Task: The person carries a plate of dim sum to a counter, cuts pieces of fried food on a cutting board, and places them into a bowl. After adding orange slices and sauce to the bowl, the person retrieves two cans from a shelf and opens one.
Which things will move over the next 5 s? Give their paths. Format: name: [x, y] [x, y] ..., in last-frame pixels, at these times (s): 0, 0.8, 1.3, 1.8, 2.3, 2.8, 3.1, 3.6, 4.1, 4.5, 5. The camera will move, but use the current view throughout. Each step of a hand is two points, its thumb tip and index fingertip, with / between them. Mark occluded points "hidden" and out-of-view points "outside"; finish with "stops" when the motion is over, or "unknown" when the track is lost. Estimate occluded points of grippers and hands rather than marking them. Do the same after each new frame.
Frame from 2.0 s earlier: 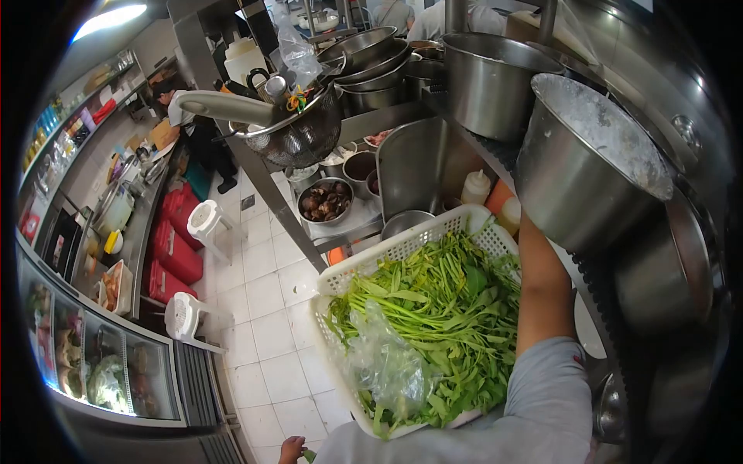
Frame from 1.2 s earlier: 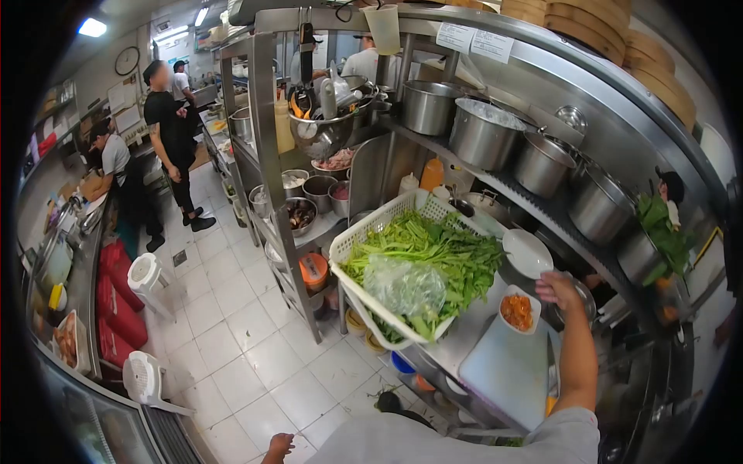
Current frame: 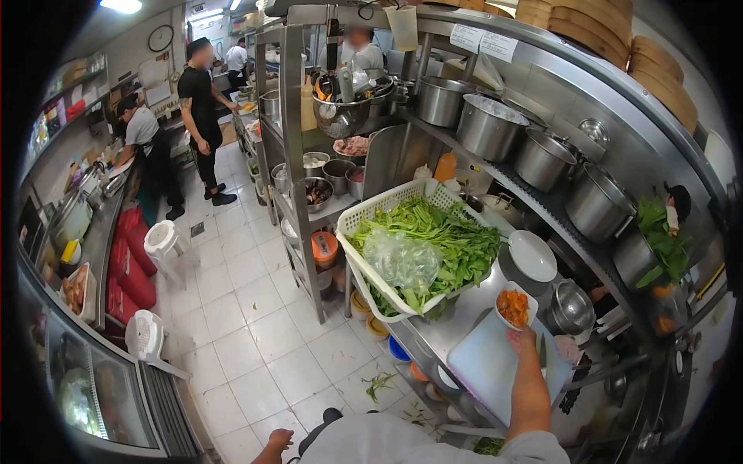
white square bowl of orange food: [515, 307] [412, 365] [265, 329] [201, 303] [172, 288] [173, 246] [159, 213] [126, 189] [114, 167] [114, 176] [111, 173]
left hand: [292, 428]/[292, 432] [223, 395]/[224, 398] [188, 336]/[191, 339] [162, 395]/[160, 394] [147, 299]/[149, 302] [151, 298]/[157, 307] [142, 322]/[141, 329] [121, 241]/[119, 242] [117, 225]/[104, 226] stops
right hand: [524, 318]/[518, 321] [429, 381]/[424, 378] [282, 336]/[281, 336] [215, 308]/[216, 311] [182, 296]/[185, 300] [184, 249]/[185, 253] [171, 213]/[172, 218] [138, 189]/[138, 193] [121, 167]/[121, 171] [119, 176]/[119, 180] [133, 174]/[133, 177]

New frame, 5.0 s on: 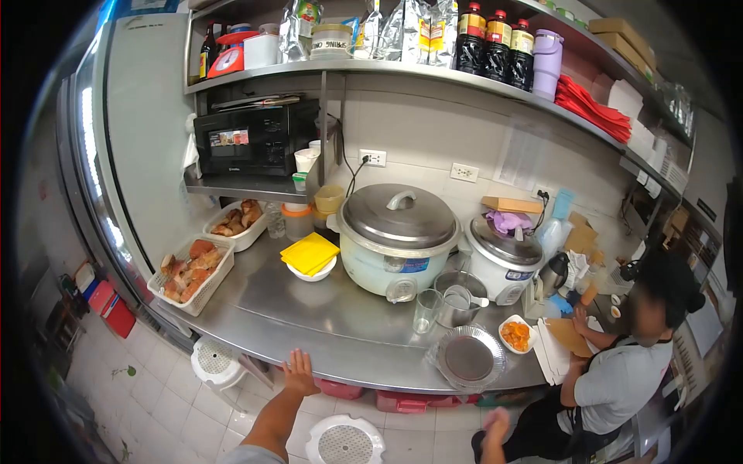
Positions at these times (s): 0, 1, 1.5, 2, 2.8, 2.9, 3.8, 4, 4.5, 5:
right hand: [501, 408]/[496, 408] [416, 404]/[415, 378] [416, 403]/[416, 378] [417, 401]/[418, 375] [430, 364]/[444, 351] [438, 360]/[452, 348] unknown

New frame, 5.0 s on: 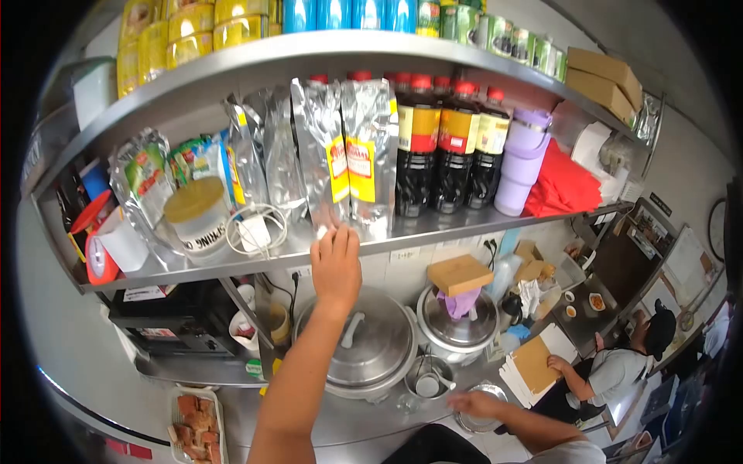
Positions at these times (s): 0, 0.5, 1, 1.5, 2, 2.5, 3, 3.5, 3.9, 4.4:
right hand: [454, 402]/[449, 397] [535, 90]/[527, 77] outside outside outside outside outside outside outside outside

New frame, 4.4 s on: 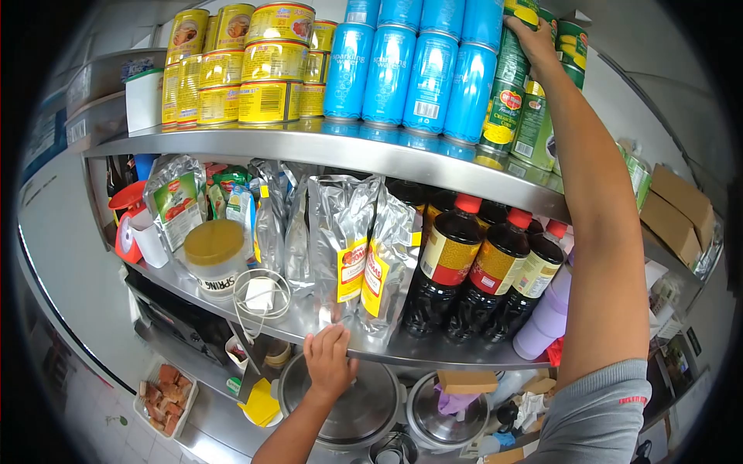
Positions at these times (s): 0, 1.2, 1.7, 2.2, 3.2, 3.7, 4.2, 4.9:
green and yellow can: [521, 12] [540, 344] outside outside outside outside outside hidden
green and yellow can: hidden [580, 258] [332, 449] outside outside stops
left hand: [351, 350]/[346, 331] [347, 360]/[341, 333] outside outside outside outside outside unknown
right hand: [505, 16]/[529, 17] [604, 296]/[548, 248] outside/[322, 451] outside outside stops

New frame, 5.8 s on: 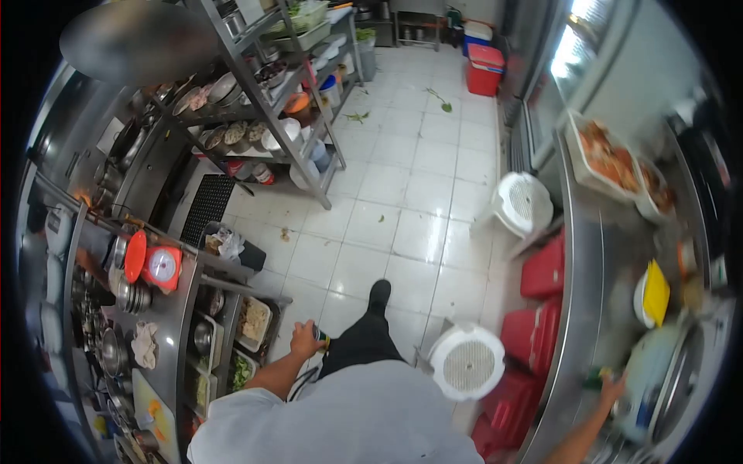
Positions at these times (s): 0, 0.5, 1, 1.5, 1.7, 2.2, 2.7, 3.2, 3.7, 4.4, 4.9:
green and yellow can: [318, 339] [333, 211] [358, 167] [365, 133] [368, 87] [381, 54] hidden hidden hidden hidden hidden
green and yellow can: [599, 378] [588, 346] [483, 153] [494, 120] [510, 121] [471, 69] [446, 51] [419, 45] [369, 12] [357, 14] [348, 11]
left hand: [322, 341]/[310, 319] [336, 211]/[323, 195] [362, 164]/[345, 155] [369, 128]/[352, 127] [371, 84]/[359, 81] [384, 53]/[379, 49] [366, 59]/[366, 57] [362, 66]/[360, 66] [374, 15]/[369, 16] [365, 10]/[351, 15] [356, 8]/[341, 11]
right hand: [605, 373]/[624, 367] [591, 350]/[602, 353] [482, 150]/[493, 140] [490, 118]/[497, 110] [497, 120]/[506, 115] [469, 68]/[474, 63] [446, 48]/[451, 46] [419, 43]/[421, 41] [369, 10]/[366, 11] [346, 9]/[339, 8] [353, 4]/[349, 3]

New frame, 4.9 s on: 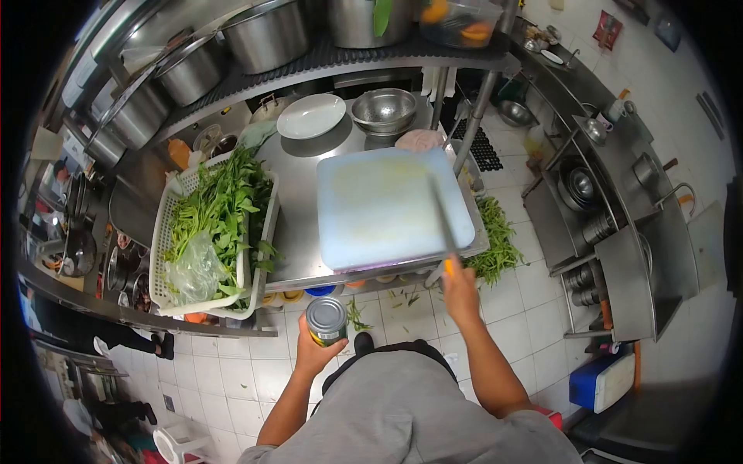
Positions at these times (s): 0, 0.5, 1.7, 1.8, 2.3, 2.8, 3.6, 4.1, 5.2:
green and yellow can: [326, 321] [330, 304] [381, 204] stops
knife with orange handle: [443, 232] [452, 231] [514, 270] [507, 254] [493, 244] [411, 197] hidden hidden [382, 192]
can opener: hidden hidden hidden hidden hidden [49, 251] [49, 251] hidden [288, 297]
left hand: [346, 339]/[315, 305] [349, 321]/[320, 286] [376, 236]/[351, 215] [368, 255]/[344, 235] [293, 338]/[278, 319] unknown
right hand: [443, 273]/[449, 253] [452, 263]/[460, 246] [523, 281]/[518, 281] [517, 262]/[511, 263] [499, 244]/[495, 244] [434, 221]/[429, 207] [172, 196]/[170, 182] [53, 204]/[61, 205] [279, 303]/[276, 287]

